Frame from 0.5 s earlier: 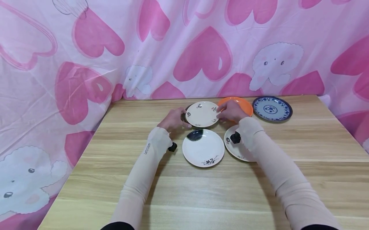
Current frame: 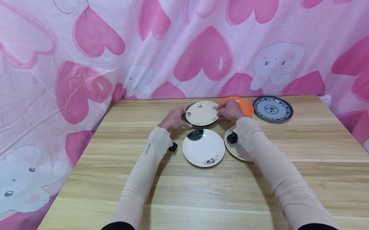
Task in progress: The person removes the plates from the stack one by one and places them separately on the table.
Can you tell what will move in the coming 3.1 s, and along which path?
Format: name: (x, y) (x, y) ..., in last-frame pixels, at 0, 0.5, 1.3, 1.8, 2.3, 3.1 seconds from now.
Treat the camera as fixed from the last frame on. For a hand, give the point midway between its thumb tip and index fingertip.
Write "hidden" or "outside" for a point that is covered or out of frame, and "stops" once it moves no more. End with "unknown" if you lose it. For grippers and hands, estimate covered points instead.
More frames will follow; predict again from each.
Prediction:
cream plate with floral pattern: (203, 113) (203, 113) (204, 113) (206, 112) (210, 113) (219, 115)
right hand: (218, 112) (218, 112) (220, 111) (223, 111) (227, 110) (237, 112)

